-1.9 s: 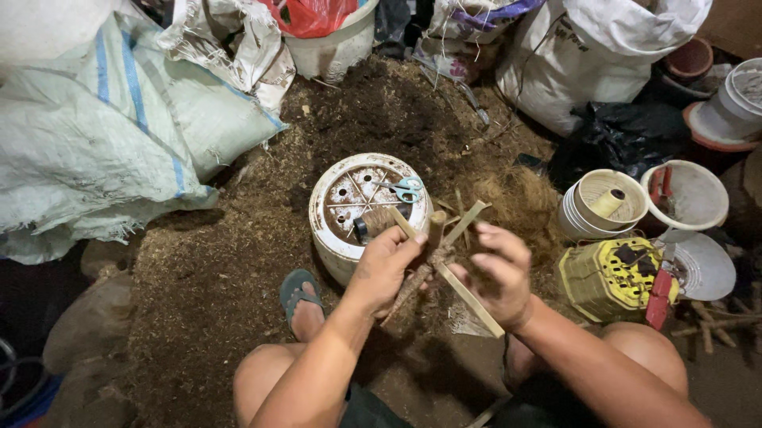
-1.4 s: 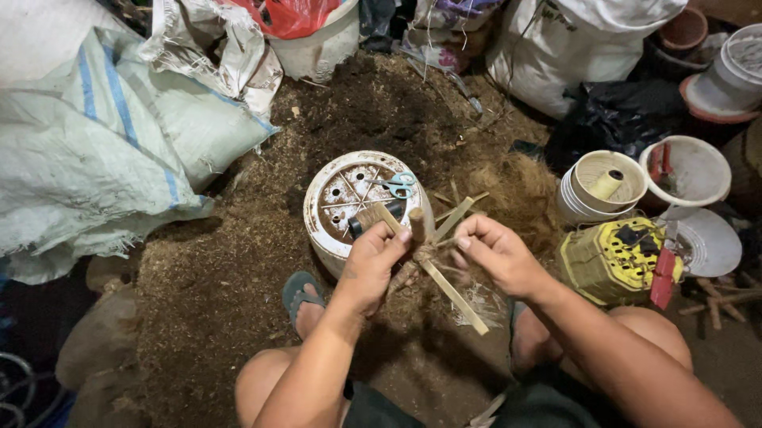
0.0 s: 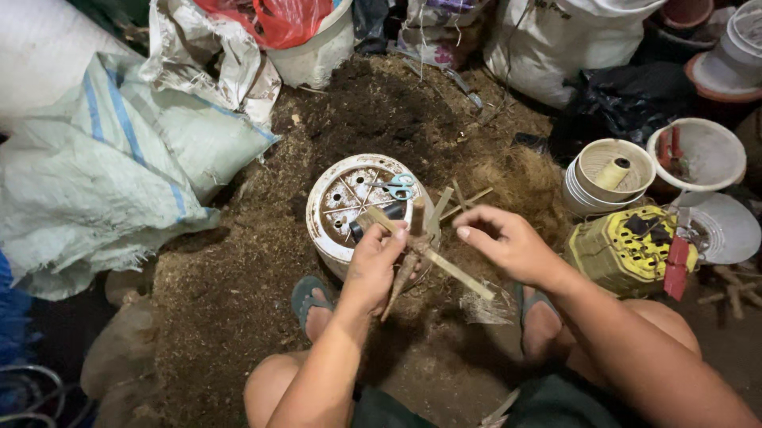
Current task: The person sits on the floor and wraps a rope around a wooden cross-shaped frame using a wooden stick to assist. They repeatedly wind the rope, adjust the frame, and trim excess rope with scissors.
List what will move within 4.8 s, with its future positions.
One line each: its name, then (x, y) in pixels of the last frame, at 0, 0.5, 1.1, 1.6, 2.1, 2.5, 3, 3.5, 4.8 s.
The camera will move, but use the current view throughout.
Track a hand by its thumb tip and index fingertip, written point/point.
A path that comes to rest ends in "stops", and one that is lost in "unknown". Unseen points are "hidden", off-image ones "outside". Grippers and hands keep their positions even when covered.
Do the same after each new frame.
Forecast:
twine-wrapped wooden cross frame: (419, 245) (430, 220) (438, 218) (430, 230) (438, 230) (444, 229) (436, 241) (445, 257) (434, 229)
left hand: (401, 233)/(407, 227) (400, 238)/(404, 231) (424, 259)/(429, 234) (419, 245)/(418, 235) (410, 247)/(411, 235) (420, 252)/(417, 238) (418, 252)/(410, 245) (432, 258)/(428, 250) (422, 247)/(416, 239)
right hand: (461, 236)/(455, 230) (454, 236)/(448, 248) (464, 237)/(452, 238) (455, 245)/(440, 247) (467, 236)/(465, 243) (467, 232)/(450, 250) (459, 256)/(454, 254) (448, 266)/(430, 235) (435, 249)/(431, 214)

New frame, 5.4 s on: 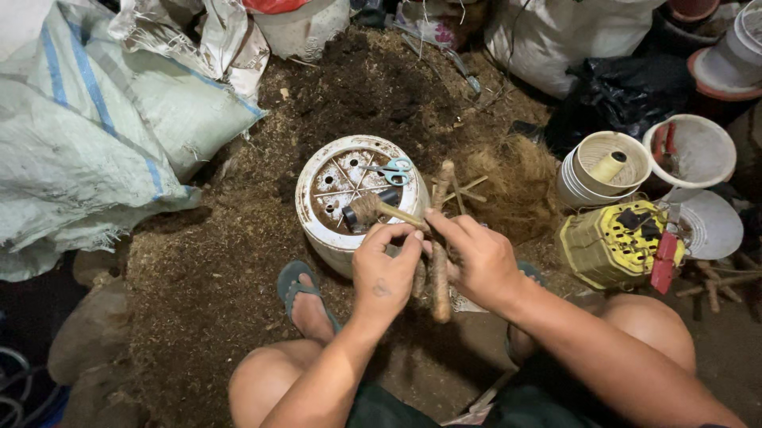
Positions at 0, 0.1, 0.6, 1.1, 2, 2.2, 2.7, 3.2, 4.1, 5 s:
twine-wrapped wooden cross frame: (433, 228) (435, 230) (425, 233) (421, 230) (430, 239) (431, 241) (441, 244) (435, 256) (434, 251) (426, 249)
left hand: (417, 233)/(414, 229) (416, 231)/(412, 231) (400, 236)/(405, 239) (406, 229)/(412, 235) (414, 236)/(412, 233) (412, 236)/(409, 230) (424, 240)/(403, 212) (419, 252)/(416, 232) (419, 255)/(419, 232) (409, 247)/(416, 225)
right hand: (426, 250)/(428, 212) (431, 254)/(426, 214) (437, 249)/(413, 219) (421, 248)/(416, 216) (437, 236)/(424, 230) (443, 237)/(426, 235) (453, 228)/(438, 235) (440, 251)/(427, 249) (441, 249)/(429, 247) (431, 258)/(420, 249)

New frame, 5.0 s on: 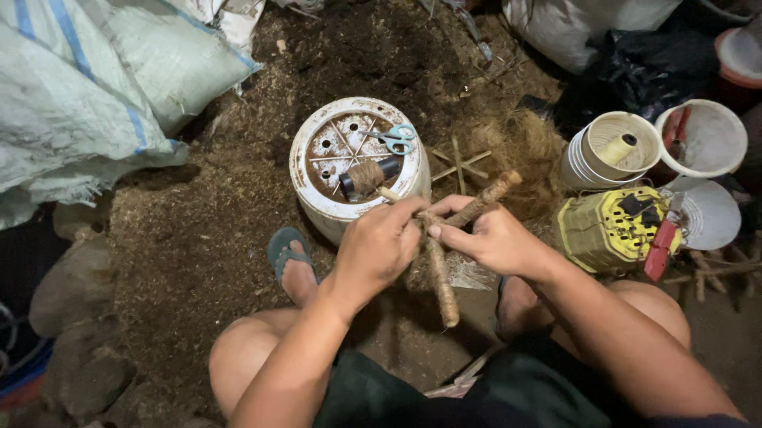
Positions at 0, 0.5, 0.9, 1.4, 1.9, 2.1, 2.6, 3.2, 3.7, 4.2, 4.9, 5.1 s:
twine-wrapped wooden cross frame: (431, 224) (451, 215) (435, 204) (432, 197) (438, 196) (443, 203) (448, 216) (460, 209) (452, 220) (444, 221) (449, 227) (454, 230)
left hand: (413, 221)/(422, 197) (435, 231)/(434, 210) (425, 212)/(426, 216) (416, 207)/(417, 208) (421, 213)/(426, 202) (421, 220)/(429, 217) (428, 221)/(429, 209) (451, 233)/(444, 204) (437, 220)/(436, 200) (424, 213)/(424, 210) (425, 236)/(429, 224) (427, 242)/(435, 229)
right hand: (435, 234)/(424, 223) (467, 198)/(454, 208) (464, 192)/(455, 190) (446, 217)/(451, 202) (455, 203)/(447, 194) (457, 193)/(448, 195) (456, 192)/(443, 205) (472, 197)/(457, 207) (466, 200)/(450, 212) (465, 206)/(444, 211) (459, 225)/(447, 205) (460, 231)/(448, 203)

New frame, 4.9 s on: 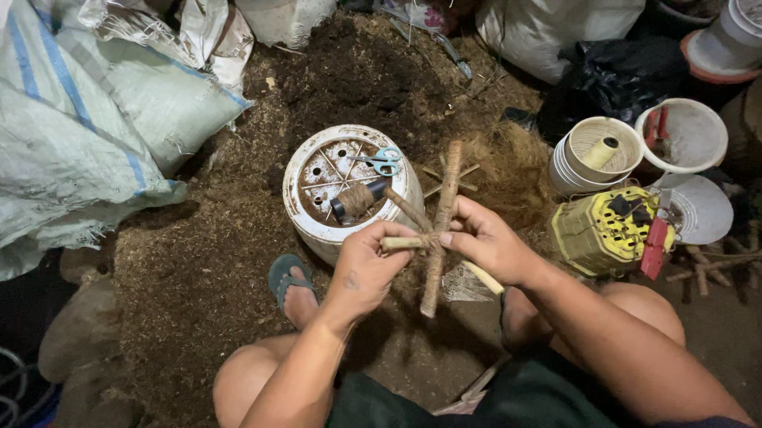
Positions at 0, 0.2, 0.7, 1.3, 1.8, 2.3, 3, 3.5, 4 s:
left hand: (413, 251)/(416, 239) (415, 257)/(421, 243) (423, 266)/(423, 246) (417, 249)/(422, 240) (421, 261)/(420, 246) (428, 265)/(418, 251) (431, 265)/(421, 264) (414, 237)/(412, 234) (417, 246)/(409, 245)
right hand: (444, 237)/(432, 219) (446, 243)/(432, 217) (454, 253)/(434, 220) (455, 255)/(451, 229) (451, 253)/(445, 241) (457, 250)/(448, 239) (456, 258)/(445, 241) (452, 229)/(437, 210) (439, 216)/(426, 202)

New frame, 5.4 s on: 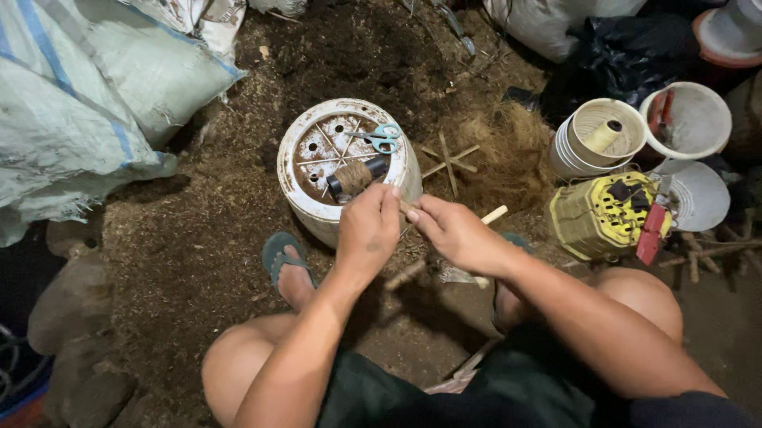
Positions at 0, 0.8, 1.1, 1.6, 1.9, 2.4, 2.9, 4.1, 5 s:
twine-wrapped wooden cross frame: (446, 244) (453, 234) (462, 231) (476, 228) (485, 225) (472, 205) (478, 200) (483, 203) (485, 200)
left hand: (394, 189)/(396, 193) (401, 203)/(412, 201) (399, 219)/(405, 201) (402, 228)/(404, 214) (378, 215)/(390, 212) (419, 252)/(411, 237) (420, 256)/(407, 244) (422, 247)/(416, 231) (389, 238)/(397, 233)
right hand: (410, 215)/(416, 220) (425, 220)/(421, 220) (426, 223)/(425, 219) (424, 230)/(430, 225) (430, 227)/(440, 225) (435, 243)/(430, 229) (439, 243)/(434, 227) (448, 240)/(437, 221) (436, 224)/(426, 206)

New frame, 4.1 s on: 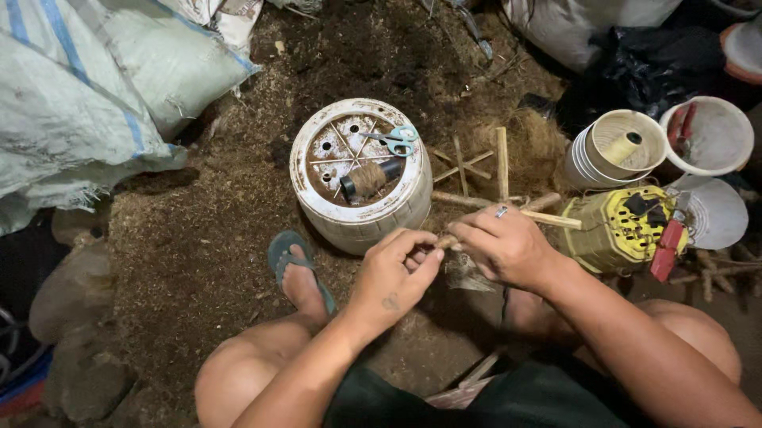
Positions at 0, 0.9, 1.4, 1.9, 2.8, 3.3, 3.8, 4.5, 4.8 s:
twine-wrapped wooden cross frame: (502, 210) (503, 207) (515, 195) (513, 199) (532, 183) (488, 207) (489, 222) (493, 223) (499, 221)
left hand: (438, 253)/(432, 236) (401, 241)/(409, 236) (439, 248)/(430, 233) (445, 261)/(429, 250) (432, 260)/(419, 253) (434, 253)/(434, 244) (423, 246)/(419, 235) (376, 211)/(380, 205) (358, 206)/(357, 204)
right hand: (464, 246)/(454, 227) (452, 229)/(443, 210) (466, 236)/(453, 215) (474, 247)/(455, 225) (489, 210)/(481, 194) (464, 243)/(451, 224) (454, 232)/(447, 215) stops

